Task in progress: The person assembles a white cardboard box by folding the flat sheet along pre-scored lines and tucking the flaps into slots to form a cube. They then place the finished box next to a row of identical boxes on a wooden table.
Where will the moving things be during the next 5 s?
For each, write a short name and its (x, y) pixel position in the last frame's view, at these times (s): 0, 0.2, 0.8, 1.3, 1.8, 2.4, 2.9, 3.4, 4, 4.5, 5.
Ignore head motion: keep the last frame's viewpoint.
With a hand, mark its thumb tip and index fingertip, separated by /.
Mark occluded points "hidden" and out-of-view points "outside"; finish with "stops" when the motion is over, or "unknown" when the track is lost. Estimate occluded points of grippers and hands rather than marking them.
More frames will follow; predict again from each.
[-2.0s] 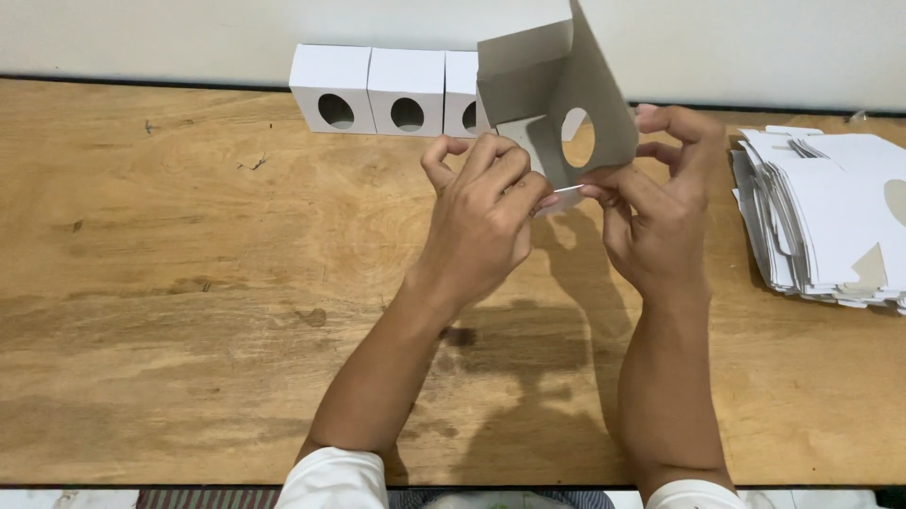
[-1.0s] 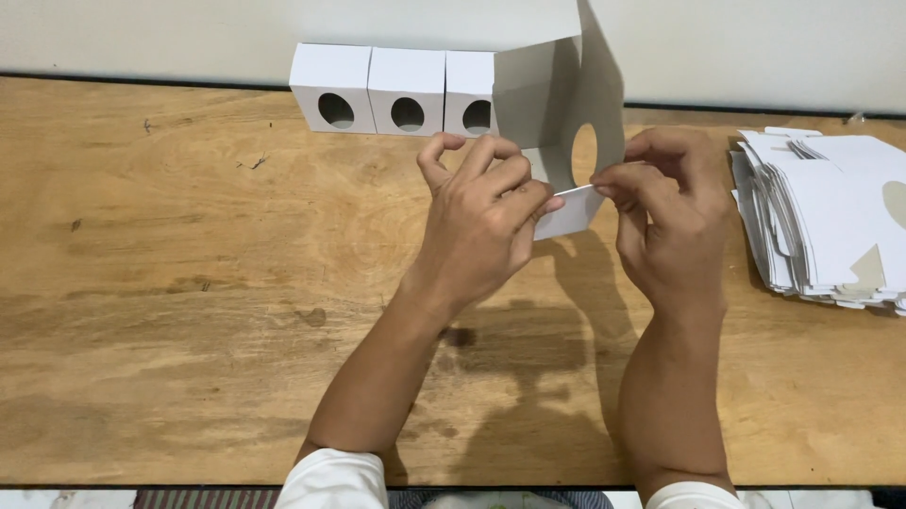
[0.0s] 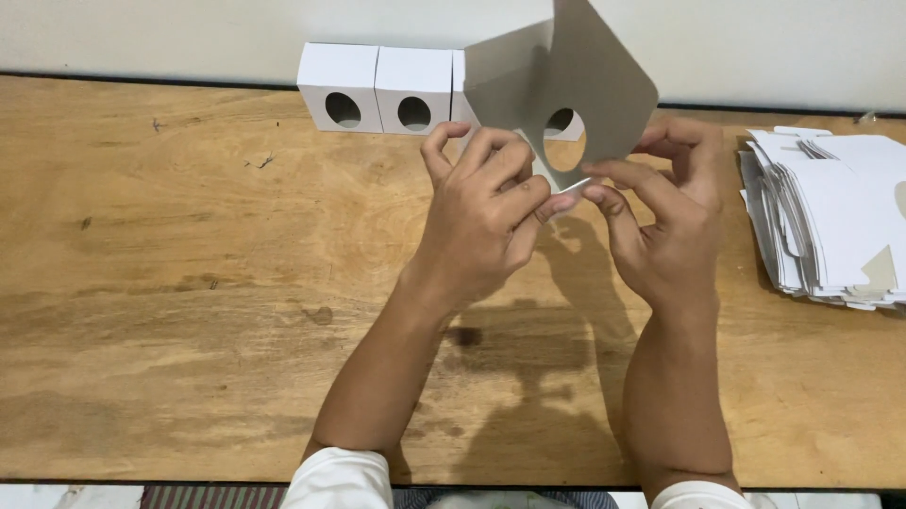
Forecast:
white cardboard box with oval window: (552, 134) (555, 159) (544, 170) (550, 171) (557, 172) (589, 203) (582, 131) (603, 149) (565, 147) (550, 140) (550, 141)
left hand: (574, 192)/(539, 208) (573, 202)/(544, 188) (567, 188)/(557, 185) (592, 205)/(579, 184) (608, 228)/(591, 195) (504, 287)/(523, 119) (588, 208)/(521, 96) (577, 219)/(522, 101) (519, 161)/(501, 111) (532, 157)/(508, 146) (550, 157)/(519, 144)
right hand: (592, 176)/(589, 167) (599, 166)/(587, 167) (594, 171)/(589, 158) (600, 185)/(620, 151) (609, 192)/(640, 141) (689, 211)/(727, 126) (651, 209)/(667, 177) (627, 183)/(633, 177) (600, 188)/(584, 186) (547, 197)/(580, 140) (548, 192)/(562, 142)

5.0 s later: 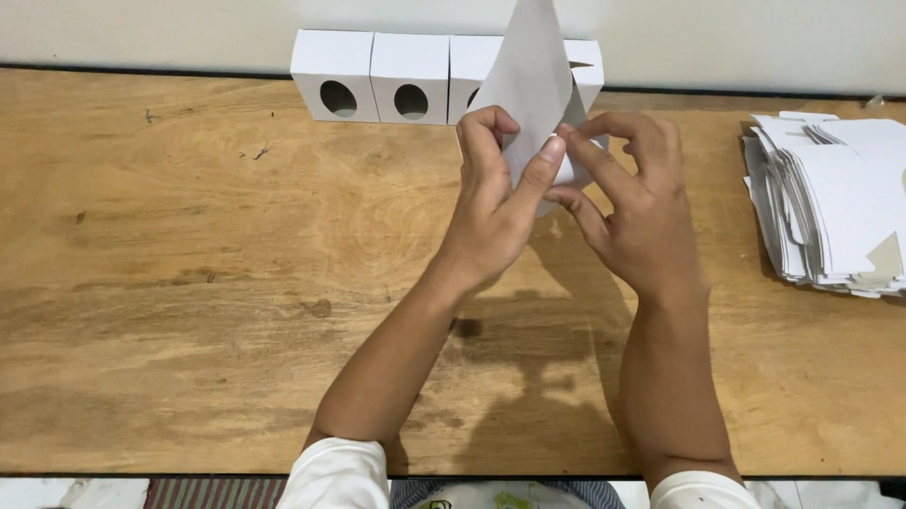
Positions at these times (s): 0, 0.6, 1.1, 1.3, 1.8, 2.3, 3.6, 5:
white cardboard box with oval window: (549, 130) (570, 129) (563, 150) (576, 146) (576, 143) (561, 135) (570, 170) (584, 161)
left hand: (549, 147)/(517, 134) (580, 175)/(521, 130) (569, 184)/(517, 116) (569, 173)/(562, 149) (535, 161)/(538, 177) (512, 157)/(523, 159) (610, 242)/(570, 90) (541, 244)/(538, 113)
right hand: (547, 183)/(562, 131) (591, 181)/(595, 204) (589, 171)/(584, 177) (589, 164)/(584, 172) (573, 172)/(571, 170) (574, 169)/(588, 165) (612, 161)/(612, 163) (711, 158)/(701, 133)

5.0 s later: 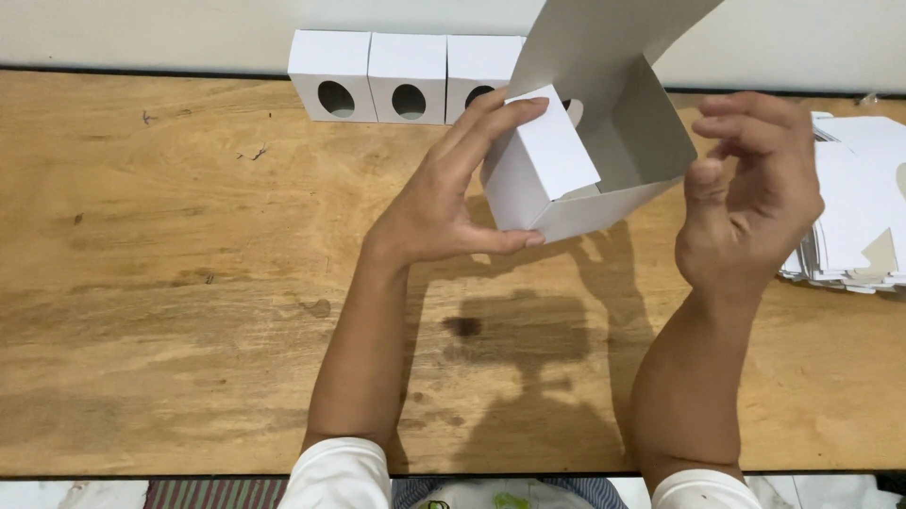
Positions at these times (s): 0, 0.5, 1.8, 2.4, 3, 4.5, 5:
white cardboard box with oval window: (583, 158) (584, 179) (583, 186) (582, 184) (582, 192) (599, 162) (577, 131)
left hand: (542, 241)/(537, 110) (531, 258)/(537, 116) (520, 262)/(528, 123) (527, 256)/(534, 130) (516, 256)/(521, 134) (501, 202)/(547, 157) (565, 183)/(562, 137)
right hand: (710, 154)/(699, 129) (648, 227)/(644, 158) (630, 232)/(635, 155) (629, 241)/(633, 157) (666, 245)/(665, 170) (670, 194)/(683, 103) (614, 192)/(673, 137)

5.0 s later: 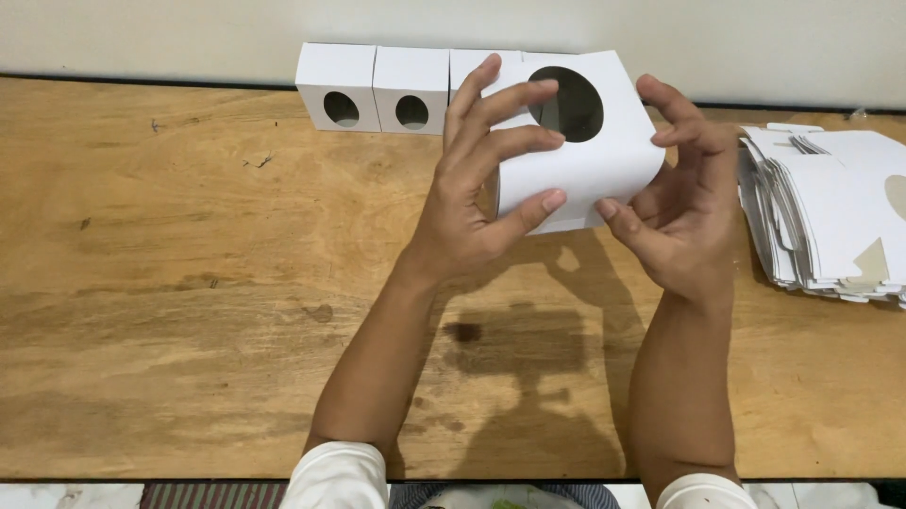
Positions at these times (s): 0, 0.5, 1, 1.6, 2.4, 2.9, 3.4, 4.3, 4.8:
white cardboard box with oval window: (573, 141) (574, 153) (572, 147) (566, 149) (559, 158) (554, 168) (548, 180) (574, 169) (574, 181)
left hand: (562, 190)/(559, 147) (568, 206)/(569, 182) (576, 206)/(581, 191) (567, 197)/(575, 184) (528, 186)/(558, 172) (522, 172)/(553, 161) (498, 136)/(531, 126) (558, 239)/(555, 121) (560, 237)/(557, 113)
right hand: (609, 199)/(664, 147) (605, 187)/(607, 169) (594, 185)/(591, 185) (598, 199)/(608, 165) (646, 185)/(701, 140) (641, 188)/(635, 166) (542, 273)/(591, 139) (589, 235)/(609, 131) (607, 223)/(614, 138)

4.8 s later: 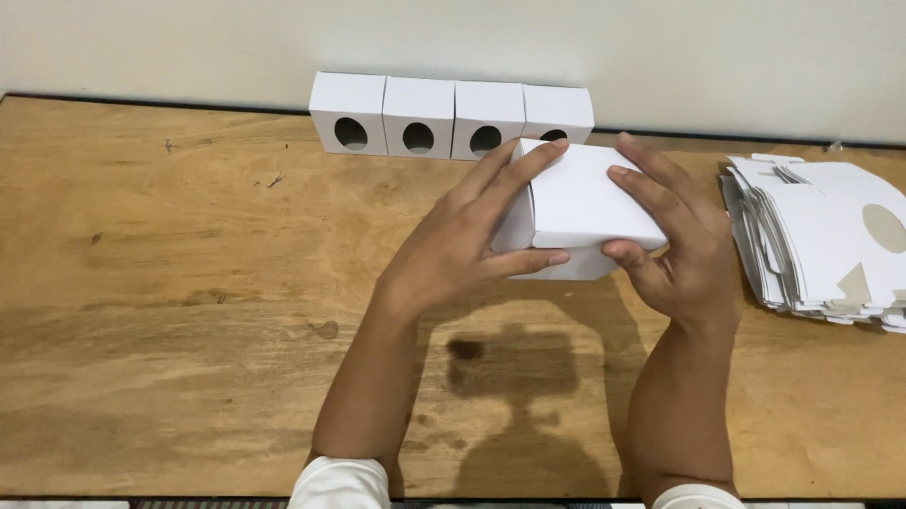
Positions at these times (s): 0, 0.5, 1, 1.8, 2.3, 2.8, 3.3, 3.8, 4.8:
white cardboard box with oval window: (578, 208) (590, 211) (595, 218) (604, 192) (588, 190) (584, 199) (580, 210) (570, 211) (565, 165)
left hand: (565, 259)/(563, 147) (574, 257)/(573, 149) (575, 246)/(578, 159) (584, 230)/(591, 211) (568, 219)/(575, 209) (577, 247)/(564, 147) (574, 275)/(564, 143) (568, 259)/(566, 163) (575, 205)/(565, 177)
right hand: (609, 248)/(614, 169) (611, 245)/(618, 187) (621, 251)/(630, 191) (627, 225)/(629, 204) (615, 207)/(615, 210) (623, 220)/(626, 173) (624, 215)/(626, 186) (617, 233)/(601, 215) (612, 189)/(619, 161)

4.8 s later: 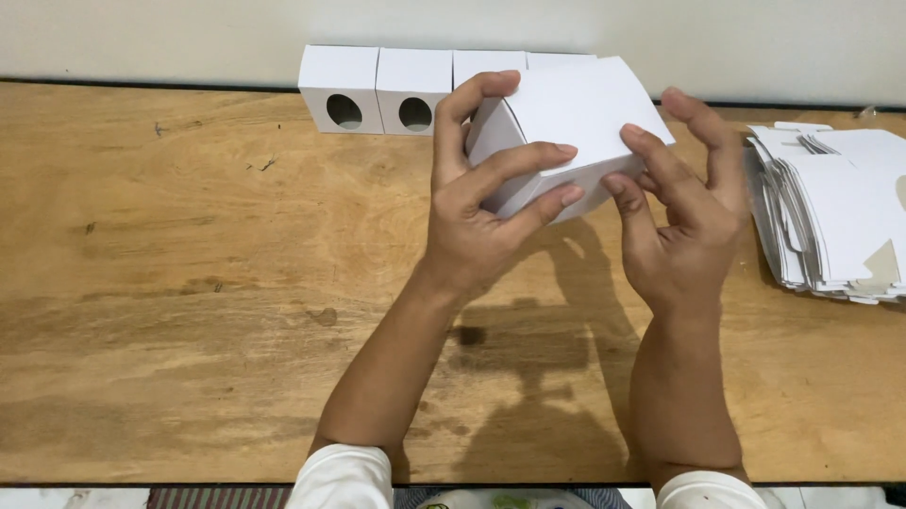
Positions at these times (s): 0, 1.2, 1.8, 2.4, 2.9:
white cardboard box with oval window: (566, 139) (530, 148) (386, 208) (262, 193) (246, 141)
left hand: (577, 184)/(566, 153) (572, 187)/(510, 94) (427, 244)/(366, 196) (312, 219)/(238, 187) (289, 163)/(212, 125)
right hand: (620, 164)/(628, 133) (556, 192)/(565, 127) (423, 250)/(396, 191) (310, 215)/(287, 179) (294, 166)/(270, 123)

